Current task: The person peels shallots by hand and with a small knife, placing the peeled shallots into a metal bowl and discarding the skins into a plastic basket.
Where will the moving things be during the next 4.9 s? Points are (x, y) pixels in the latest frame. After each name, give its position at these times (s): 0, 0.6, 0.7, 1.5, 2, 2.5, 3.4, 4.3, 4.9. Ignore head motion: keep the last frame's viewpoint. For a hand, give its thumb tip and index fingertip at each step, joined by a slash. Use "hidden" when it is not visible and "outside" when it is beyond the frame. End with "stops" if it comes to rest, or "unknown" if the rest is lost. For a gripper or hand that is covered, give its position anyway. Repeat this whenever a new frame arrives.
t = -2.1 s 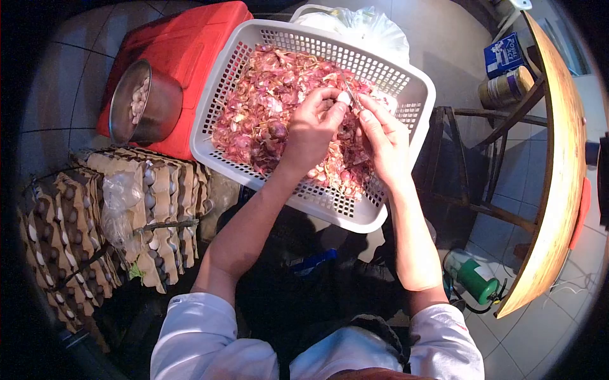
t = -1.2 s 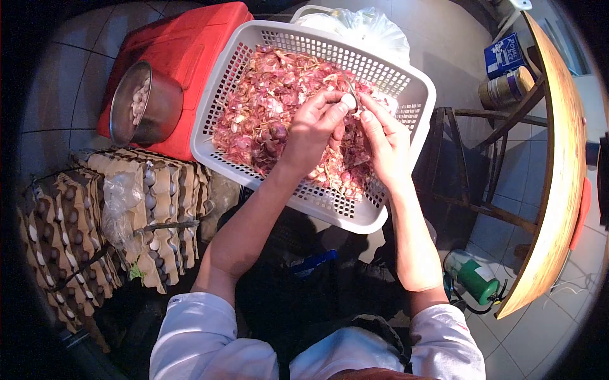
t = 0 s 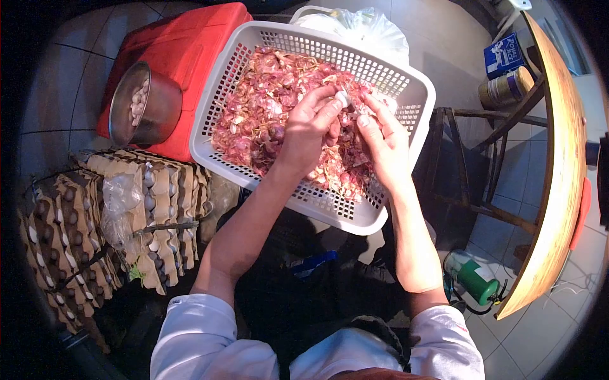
small knife: (353, 102) (348, 99) (356, 97) (343, 103) (348, 100) (339, 106) (340, 102) (368, 102) (355, 102)
small pale shallot: (342, 98) (342, 103) (343, 101) (343, 106) (346, 109) (340, 103) (342, 106) (353, 110) (351, 115)
left hand: (338, 103)/(341, 95) (336, 103)/(344, 99) (335, 102)/(344, 97) (341, 108)/(347, 103) (348, 114)/(354, 107) (335, 105)/(345, 100) (339, 108)/(347, 106) (339, 110)/(354, 102) (344, 118)/(353, 109)
right hand: (361, 118)/(359, 99) (360, 119)/(356, 102) (362, 119)/(355, 107) (355, 122)/(359, 100) (359, 122)/(364, 109) (351, 123)/(358, 97) (352, 124)/(358, 103) (376, 115)/(367, 106) (362, 123)/(361, 109)

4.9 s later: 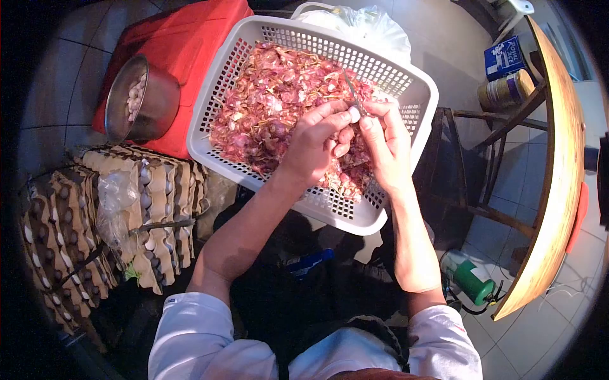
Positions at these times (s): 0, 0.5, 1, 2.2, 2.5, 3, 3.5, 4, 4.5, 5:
small knife: (358, 101) (389, 92) (400, 102) (367, 98) (370, 97) (365, 96) (350, 102) (360, 98) (379, 104) (358, 104)
small pale shallot: (354, 114) (340, 105) hidden hidden hidden hidden hidden hidden hidden hidden
small pale shallot: hidden hidden hidden (349, 106) (351, 107) (346, 100) (353, 108) (359, 115) (361, 113) (351, 104)
left hand: (347, 116)/(356, 107) (337, 111)/(337, 95) (149, 90)/(142, 87) (348, 111)/(352, 96) (352, 113)/(357, 94) (345, 105)/(351, 91) (350, 110)/(355, 102) (354, 118)/(358, 113) (354, 112)/(361, 102) (344, 104)/(351, 94)
right hand: (364, 122)/(364, 108) (396, 102)/(391, 89) (401, 114)/(392, 101) (373, 116)/(373, 101) (376, 115)/(375, 100) (373, 117)/(373, 100) (363, 128)/(366, 101) (370, 122)/(371, 107) (386, 116)/(375, 106) (371, 126)/(370, 105)

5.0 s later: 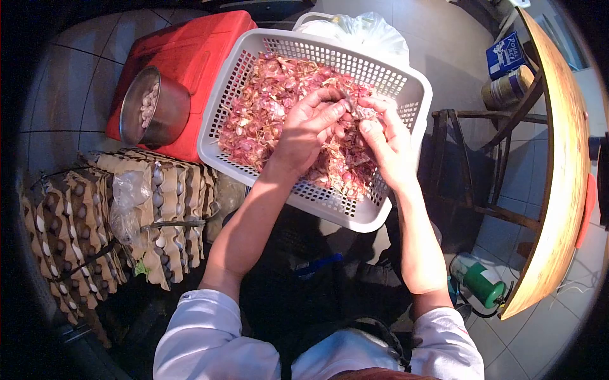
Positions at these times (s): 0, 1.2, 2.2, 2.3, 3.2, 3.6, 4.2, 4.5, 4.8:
small knife: (350, 104) (354, 107) (358, 106) (359, 107) (353, 107) (373, 102) (340, 102) (354, 103) (344, 103)
right hand: (363, 123)/(361, 104) (366, 116)/(357, 105) (365, 120)/(359, 106) (367, 119)/(360, 105) (362, 122)/(356, 106) (378, 111)/(373, 95) (354, 125)/(356, 101) (361, 121)/(360, 101) (358, 125)/(357, 104)

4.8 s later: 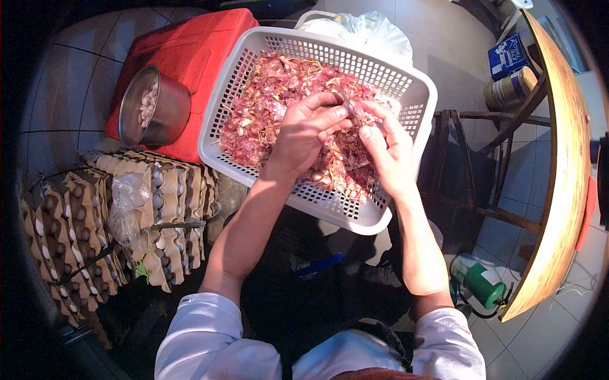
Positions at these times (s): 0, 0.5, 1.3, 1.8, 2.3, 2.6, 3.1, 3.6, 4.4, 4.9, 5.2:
small knife: (349, 104) (370, 107) (351, 105) (366, 103) (367, 103) (350, 105) (358, 103) (367, 101) (352, 103) (366, 106) (377, 102)
left hand: (336, 107)/(344, 100) (341, 113)/(350, 104) (344, 113)/(348, 103) (345, 113)/(349, 101) (344, 110)/(347, 99) (346, 113)/(346, 101) (354, 116)/(349, 104) (347, 111)/(347, 94) stops
right hand: (363, 128)/(363, 106) (375, 119)/(369, 108) (363, 129)/(360, 110) (378, 118)/(368, 105) (374, 121)/(369, 105) (363, 127)/(361, 109) (368, 124)/(361, 111) (376, 119)/(369, 106) (363, 127)/(361, 110) (374, 122)/(366, 108) (381, 117)/(373, 102)

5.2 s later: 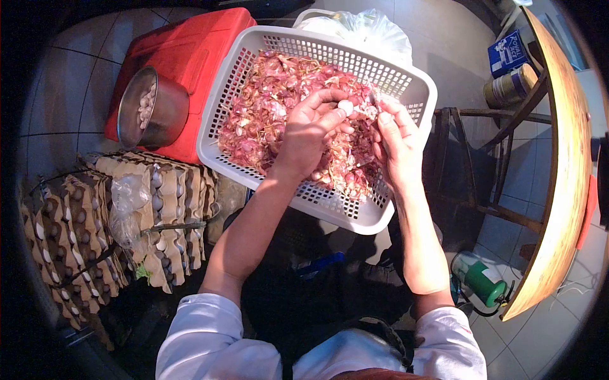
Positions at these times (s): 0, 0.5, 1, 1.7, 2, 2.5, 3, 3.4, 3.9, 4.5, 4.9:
small knife: (376, 101) (347, 102) (350, 103) (360, 102) (363, 100) (362, 109) (369, 104) (350, 100) (340, 101) (351, 98) (362, 100)
small pale shallot: (345, 107) (345, 107) (350, 108) (353, 109) (350, 113) (350, 120) (351, 112) (339, 102) (347, 107) stops
left hand: (343, 110)/(344, 99) (343, 110)/(345, 96) (347, 109)/(349, 100) (347, 110)/(350, 102) (348, 115)/(352, 103) (348, 120)/(352, 114) (347, 110)/(351, 103) (339, 106)/(340, 93) (342, 108)/(347, 100) (350, 114)/(348, 105) (346, 109)/(346, 99)
right hand: (380, 116)/(372, 101) (359, 126)/(360, 103) (362, 126)/(362, 102) (368, 121)/(363, 103) (363, 119)/(364, 106) (356, 124)/(360, 115) (369, 115)/(369, 104) (361, 120)/(364, 101) (354, 125)/(358, 100) (360, 121)/(362, 101) (367, 116)/(365, 100)

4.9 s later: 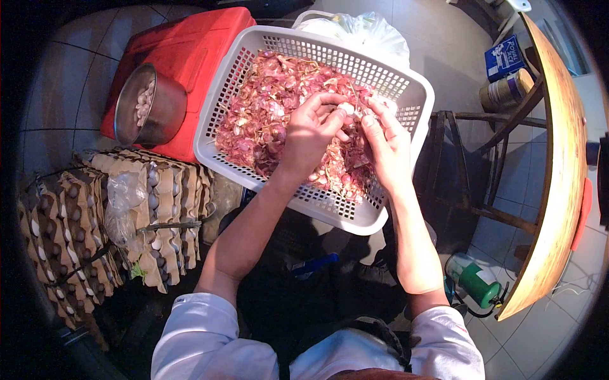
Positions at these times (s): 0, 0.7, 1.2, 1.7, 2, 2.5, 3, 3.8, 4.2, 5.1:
small knife: (361, 102) (345, 105) (342, 105) (340, 108) (343, 107) (366, 104) (364, 106) (353, 145) (311, 267) (334, 183)
small pale shallot: (346, 109) (347, 111) (347, 108) (339, 105) (346, 114) (358, 116) (353, 112) (329, 154) (317, 256) (319, 199)
left hand: (344, 110)/(345, 101) (340, 112)/(344, 107) (341, 111)/(343, 105) (332, 107)/(336, 104) (341, 114)/(345, 112) (350, 117)/(355, 107) (348, 115)/(353, 108) (330, 162)/(328, 139) (311, 264)/(312, 244) (319, 205)/(318, 187)
right hand: (365, 118)/(364, 102) (355, 127)/(356, 108) (355, 127)/(358, 109) (353, 130)/(356, 109) (356, 127)/(356, 112) (376, 118)/(368, 109) (372, 116)/(365, 106) (362, 160)/(361, 135) (330, 283)/(337, 259) (347, 206)/(336, 190)

